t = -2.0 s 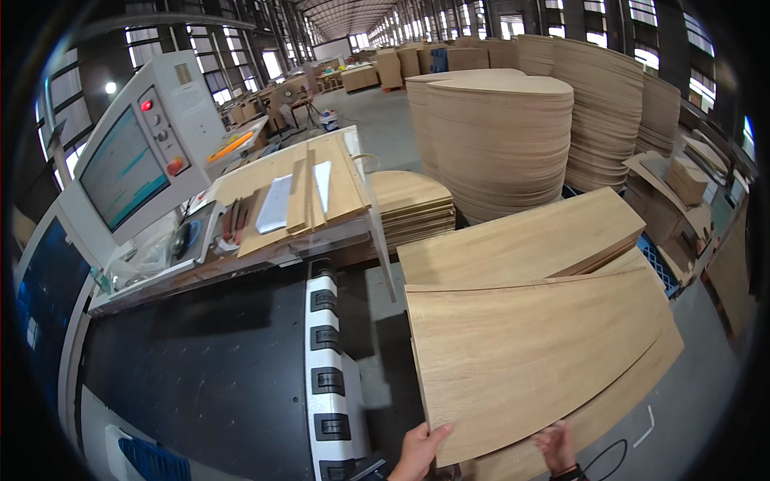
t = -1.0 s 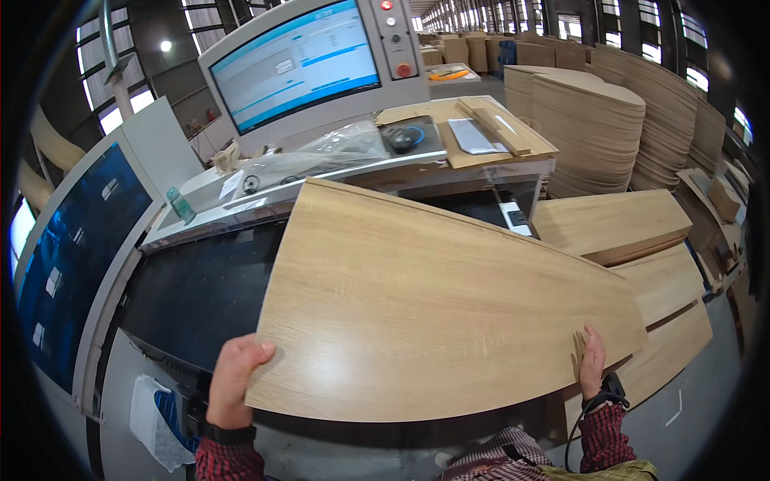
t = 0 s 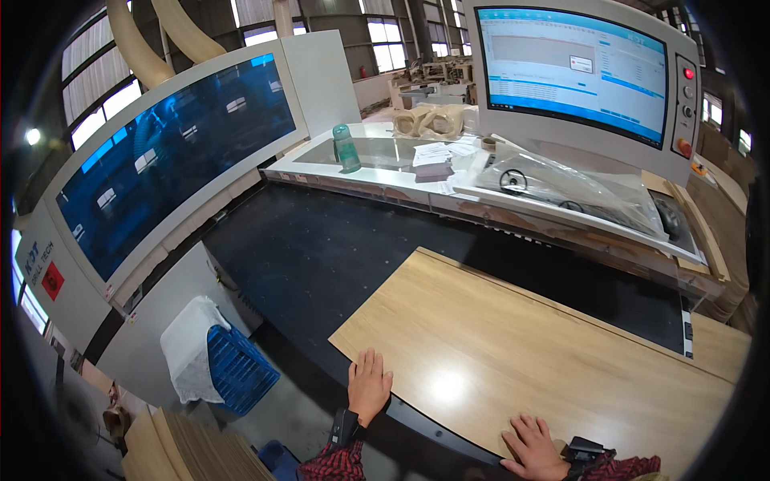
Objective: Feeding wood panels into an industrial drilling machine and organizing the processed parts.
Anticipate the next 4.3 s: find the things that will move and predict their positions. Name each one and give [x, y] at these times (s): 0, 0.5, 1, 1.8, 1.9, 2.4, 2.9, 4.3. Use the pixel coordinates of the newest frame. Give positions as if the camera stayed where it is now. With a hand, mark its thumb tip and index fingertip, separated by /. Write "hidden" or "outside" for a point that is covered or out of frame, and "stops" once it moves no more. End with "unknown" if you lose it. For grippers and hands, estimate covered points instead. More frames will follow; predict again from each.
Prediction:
light wood panel with groove: [547, 367] [403, 317] [326, 266] [301, 219] [298, 218] [290, 214] [294, 215] [300, 219]
left hand: [391, 376]/[380, 357] [313, 336]/[301, 314] [303, 309]/[300, 288] [283, 251]/[282, 235] [281, 249]/[280, 233] [271, 240]/[272, 227] [280, 247]/[283, 234] [282, 245]/[286, 234]
right hand: [506, 463]/[510, 433] [396, 402]/[404, 376] [338, 349]/[342, 326] [349, 286]/[352, 268] [343, 282]/[345, 266] [326, 273]/[326, 256] [319, 266]/[324, 251] [329, 276]/[341, 260]

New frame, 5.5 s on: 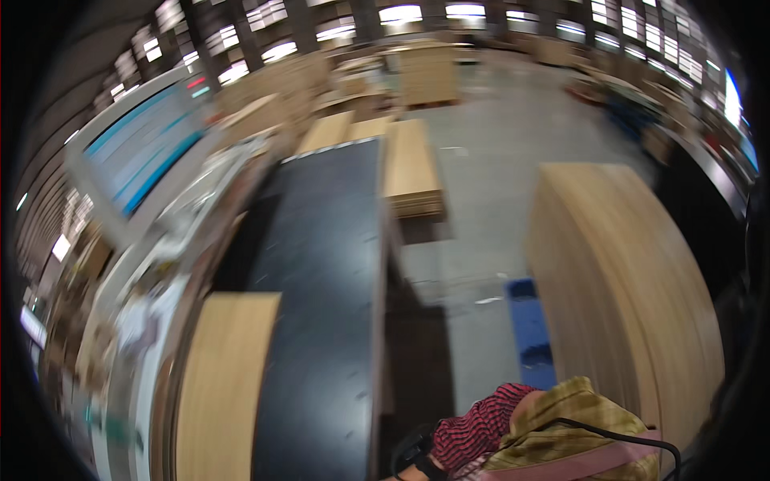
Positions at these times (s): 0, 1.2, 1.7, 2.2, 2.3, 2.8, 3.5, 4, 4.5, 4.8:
light wood panel with drilled holes: [626, 283] [628, 240] [627, 223] [627, 211] [628, 207] [638, 191] [649, 185] [638, 181] [622, 158] [615, 158]
left hand: outside [498, 170]/[498, 171] [525, 153]/[526, 158] [545, 143]/[546, 148] [554, 146]/[555, 151] [604, 177]/[609, 182] [615, 198]/[615, 201] [605, 177]/[603, 181] [613, 178]/[608, 180] [617, 182]/[613, 186]
right hand: outside [595, 230]/[605, 226] [594, 229]/[607, 229] [598, 223]/[607, 230] [594, 219]/[603, 226] [591, 215]/[599, 220] [574, 200]/[573, 204] [583, 170]/[587, 175] [582, 154]/[581, 160] [576, 151]/[576, 155]

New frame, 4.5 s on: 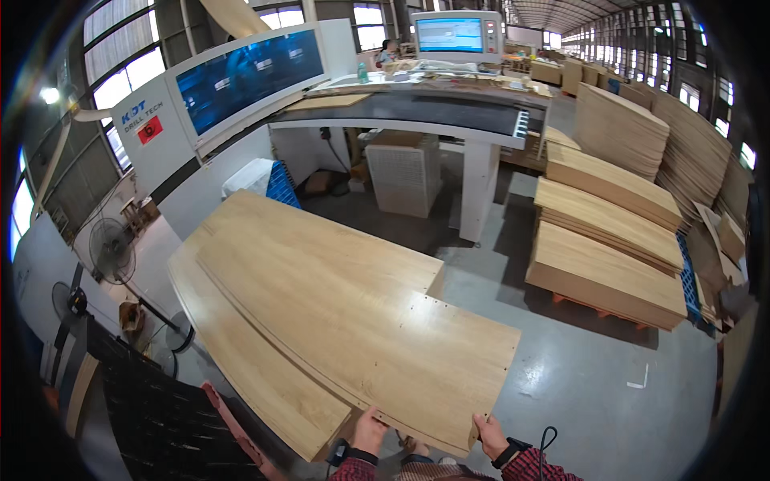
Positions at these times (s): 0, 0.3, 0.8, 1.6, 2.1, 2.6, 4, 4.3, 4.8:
light wood panel with drilled holes: [337, 307] [363, 344] [306, 383] [297, 384] [257, 389] [246, 375] [256, 357] [259, 351] [326, 316]
left hand: [376, 408]/[386, 405] [367, 420]/[375, 417] outside outside/[331, 477] [285, 428]/[272, 420] [277, 421]/[264, 415] [264, 414]/[268, 411] [268, 416]/[271, 412] [332, 389]/[326, 378]
right hand: [476, 415]/[471, 411] [504, 442]/[499, 440] outside outside outside [379, 459]/[392, 468] [315, 428]/[335, 436] [316, 432]/[333, 432] [416, 403]/[416, 380]

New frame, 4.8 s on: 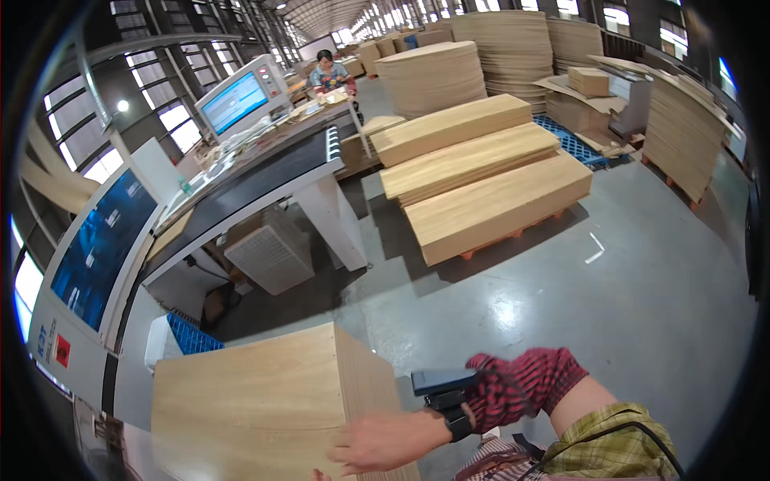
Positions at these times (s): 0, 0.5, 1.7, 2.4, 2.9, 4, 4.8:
left hand: [326, 479]/[316, 473] [314, 361]/[311, 354] [299, 214]/[300, 217] [307, 167]/[308, 167] [313, 163]/[311, 161] [345, 87]/[346, 80] [345, 151]/[344, 150]
right hand: [349, 477]/[341, 457] [280, 237]/[276, 242] [348, 230]/[350, 238] [338, 197]/[340, 204] [349, 191]/[353, 197] [357, 167]/[360, 171] [379, 161]/[381, 153]

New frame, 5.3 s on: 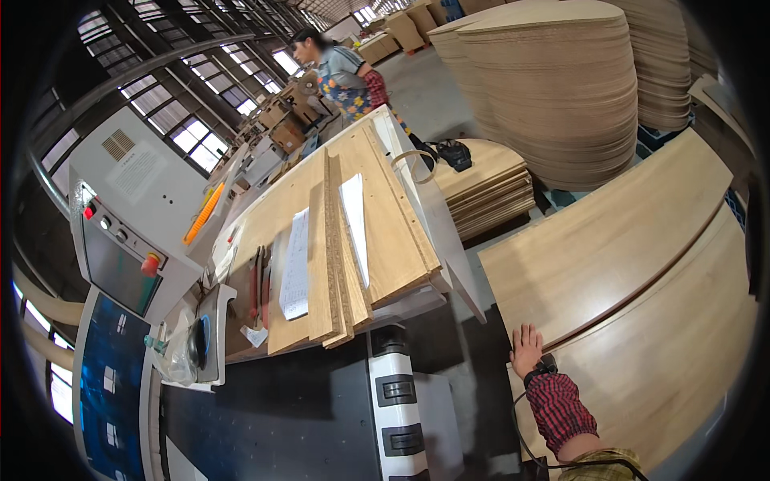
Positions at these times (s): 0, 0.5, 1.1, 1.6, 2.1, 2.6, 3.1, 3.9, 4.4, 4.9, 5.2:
light wood panel with groove: [614, 240] [614, 240] [614, 245] [619, 271] [618, 256] [625, 300] [625, 300] [625, 300] [633, 278] [634, 273] [638, 286]
right hand: [512, 353]/[518, 330] [519, 354]/[520, 336] [512, 347]/[516, 325] [546, 387]/[545, 370] [579, 384]/[585, 376] [522, 473]/[520, 464] outside outside/[467, 480] [563, 383]/[566, 384] [567, 374]/[564, 373] [573, 386]/[579, 385]

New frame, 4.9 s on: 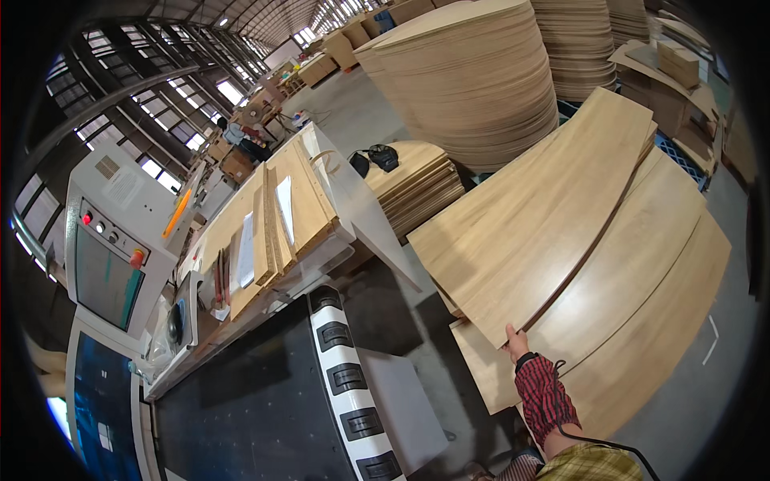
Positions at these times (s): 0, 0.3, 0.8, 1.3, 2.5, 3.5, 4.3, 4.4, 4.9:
light wood panel with groove: [541, 216] [553, 229] [552, 232] [537, 224] [535, 232] [575, 236] [635, 332] [646, 334] [596, 328]
left hand: outside outside/[299, 478] outside outside outside outside outside/[572, 469] outside/[575, 470] outside
right hand: [508, 324]/[507, 325] [519, 336]/[527, 335] [502, 347]/[513, 346] [514, 399]/[513, 406] [493, 345]/[492, 324] [576, 354]/[581, 349] outside outside [636, 430]/[636, 423]

